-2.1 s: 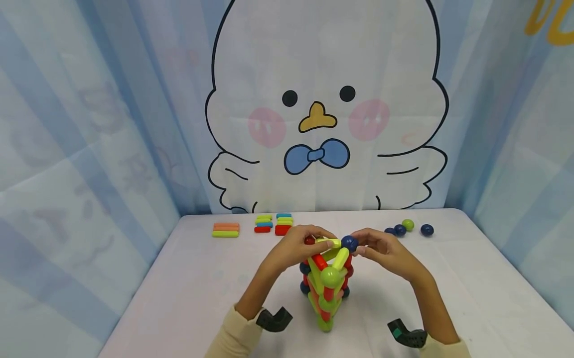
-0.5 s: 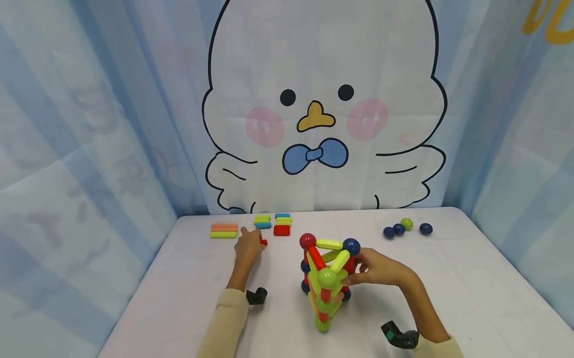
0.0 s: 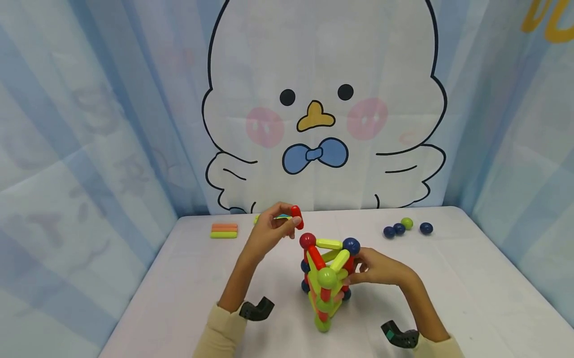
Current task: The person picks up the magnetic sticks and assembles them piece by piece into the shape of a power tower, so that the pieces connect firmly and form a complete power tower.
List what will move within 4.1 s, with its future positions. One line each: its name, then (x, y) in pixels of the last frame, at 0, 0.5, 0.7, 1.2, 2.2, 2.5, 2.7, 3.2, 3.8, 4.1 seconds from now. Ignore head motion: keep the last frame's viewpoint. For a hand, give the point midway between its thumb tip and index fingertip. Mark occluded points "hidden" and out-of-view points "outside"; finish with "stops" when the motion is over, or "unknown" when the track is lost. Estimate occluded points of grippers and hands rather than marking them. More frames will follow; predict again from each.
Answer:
magnetic stick tower: (326, 279) (327, 279) (326, 279) (326, 278) (326, 254) (326, 254) (325, 253) (327, 254) (326, 254) (325, 259)
short red stick: (297, 217) (308, 226) (307, 225) (308, 226) (328, 199) (330, 198) (331, 198) (331, 198) (335, 200) (341, 206)
short red stick: (283, 232) (283, 232) (283, 232) (283, 232) (287, 230) (293, 210) (305, 218) stops
short lime green stick: (329, 244) (329, 244) (329, 244) (329, 244) (337, 224) (338, 225) (338, 225) (338, 225) (340, 229) (341, 235)
left hand: (300, 217) (309, 225) (308, 220) (287, 227) (291, 232) (299, 214) (308, 220) (302, 215) (285, 228) (286, 230)

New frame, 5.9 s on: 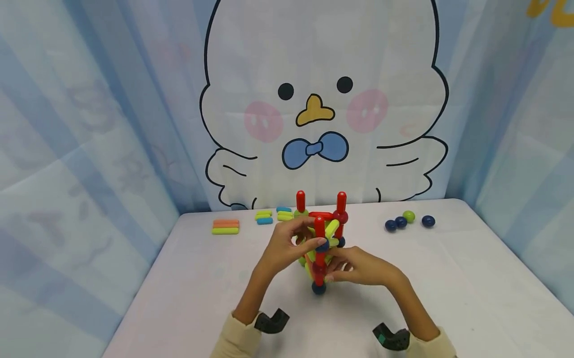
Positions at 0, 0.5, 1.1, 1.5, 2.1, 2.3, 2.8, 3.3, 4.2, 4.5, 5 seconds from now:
short red stick: (342, 202) (342, 202) (342, 202) (342, 202) (342, 202) (342, 202) (342, 202) (337, 203) (319, 202) stops
short red stick: (300, 201) (300, 201) (300, 201) (300, 201) (300, 201) (300, 201) (300, 201) (298, 213) (302, 229) stops
short red stick: (319, 228) (323, 229) (323, 229) (323, 229) (323, 229) (323, 229) (323, 229) (334, 233) (346, 226) stops
dark blue ball: (390, 226) (388, 228) (387, 229) (379, 231) (355, 184) (345, 187) (343, 187) (339, 186) (320, 185) stops
dark blue ball: (401, 223) (401, 223) (401, 223) (401, 223) (401, 223) (401, 223) (401, 223) (403, 231) (406, 241) (392, 227) (374, 202)
left hand: (324, 233) (323, 240) (292, 209) (305, 215) (305, 217) (305, 218) (306, 219) (307, 227) (314, 240) (314, 242) (308, 241)
right hand: (326, 268) (372, 225) (383, 229) (375, 228) (357, 186) (348, 187) (354, 184) (399, 214) (404, 239) (389, 223) (370, 202)

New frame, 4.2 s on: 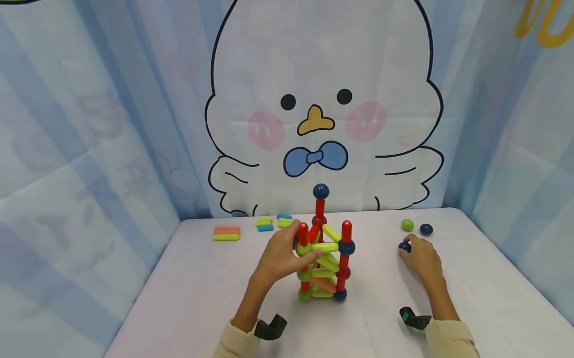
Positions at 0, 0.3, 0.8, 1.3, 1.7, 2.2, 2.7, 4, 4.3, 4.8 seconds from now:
short red stick: (320, 208) (320, 207) (320, 207) (320, 207) (320, 207) (311, 214) (305, 220) (300, 225) stops
short red stick: (303, 234) (304, 234) (304, 234) (304, 234) (304, 234) (309, 246) (315, 255) (329, 256) stops
dark blue ball: (321, 191) (321, 191) (321, 191) (321, 191) (321, 191) (310, 198) (303, 203) (299, 208) stops
dark blue ball: (404, 247) (391, 233) (373, 208) (351, 211) (347, 214) (347, 215) (345, 215) (342, 206) stops
dark blue ball: (426, 229) (426, 229) (426, 229) (426, 229) (426, 229) (425, 230) (424, 231) (374, 212) (342, 230) (332, 236)
short lime green stick: (332, 233) (331, 233) (331, 233) (331, 233) (331, 233) (328, 237) (324, 240) (317, 238) stops
left hand: (315, 245) (315, 246) (309, 245) (304, 234) (307, 234) (316, 247) (311, 247) (313, 256) stops
right hand: (403, 245) (387, 229) (369, 208) (348, 213) (351, 213) (399, 213) (421, 229) (374, 214) (343, 230) (333, 236)

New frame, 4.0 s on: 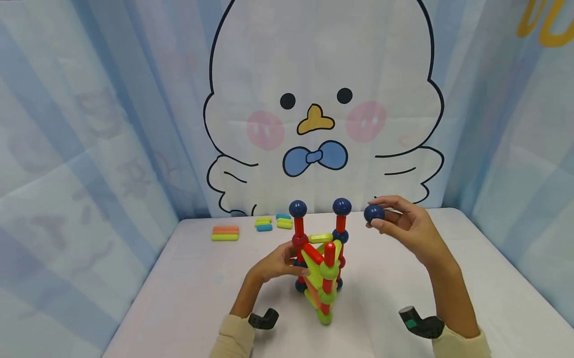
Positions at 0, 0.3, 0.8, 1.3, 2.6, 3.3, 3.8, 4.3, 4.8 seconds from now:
dark blue ball: (374, 213) (342, 231) (332, 237) stops
long lime green stick: (225, 237) (225, 237) (225, 237) (225, 237) (228, 245) (282, 207) (311, 212) (318, 219) (319, 219)
left hand: (312, 256) (312, 256) (313, 257) (307, 255) (225, 245) (286, 209) (311, 215) stops
right hand: (374, 214) (343, 231) (332, 237) (353, 222) (340, 238) (344, 231) (342, 227) stops

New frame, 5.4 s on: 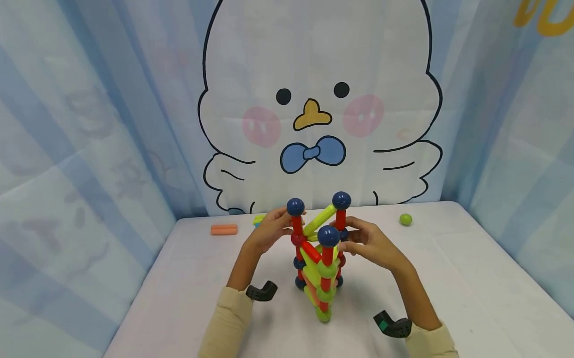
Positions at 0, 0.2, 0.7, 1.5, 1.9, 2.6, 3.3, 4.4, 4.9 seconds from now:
magnetic stick tower: (321, 268) (324, 268) (323, 266) (320, 262) (319, 262) (320, 262) (320, 262) (311, 259) (310, 259)
short red stick: (297, 224) (302, 222) (306, 216) (308, 214) stops
short red stick: (327, 256) (325, 257) (308, 255) (296, 249) (297, 250) (297, 250) (297, 250) (286, 244) (286, 244)
short red stick: (341, 219) (346, 223) (348, 232) (344, 238) (344, 238) (344, 238) (344, 238) (335, 245) (335, 243)
dark blue ball: (295, 207) (300, 205) (304, 201) stops
dark blue ball: (341, 201) (348, 204) (350, 212) (347, 218) (346, 218) (346, 218) (346, 218) (338, 225) (338, 224)
dark blue ball: (328, 236) (326, 238) (307, 235) (296, 230) (296, 230) (296, 230) (296, 230) (284, 227) (284, 226)
long orange stick: (224, 232) (224, 232) (226, 232) (276, 224) (292, 221) (304, 223) stops
long orange stick: (224, 227) (224, 227) (224, 227) (224, 227) (224, 227) (224, 227) (224, 227) (228, 236) (248, 271)
left hand: (301, 212) (275, 215) (236, 232) (277, 219) (293, 219) (303, 215) (294, 210) (231, 235) (254, 269)
right hand: (337, 234) (339, 237) (337, 246) (333, 249) (331, 248) (332, 248) (334, 248) (324, 254) (325, 256)

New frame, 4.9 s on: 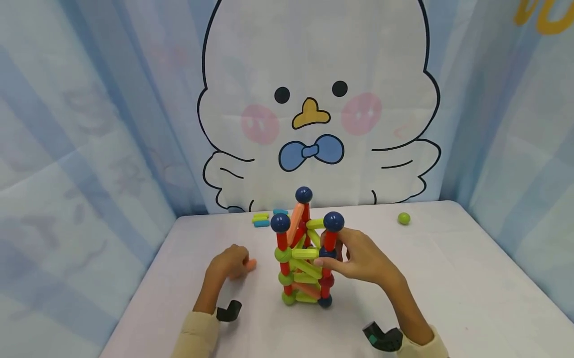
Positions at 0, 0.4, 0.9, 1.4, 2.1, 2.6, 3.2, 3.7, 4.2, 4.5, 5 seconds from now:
long orange stick: (246, 267) (274, 302) (295, 247) (304, 245) (307, 240) stops
short light blue stick: (261, 224) (261, 224) (261, 224) (261, 224) (261, 224) (261, 224) (261, 224) (261, 228) (271, 215) (261, 192) (284, 203)
left hand: (252, 266) (281, 295) (294, 248) (307, 246) (305, 246) (249, 228) (260, 226) (265, 229) (275, 218) (273, 194) (284, 197)

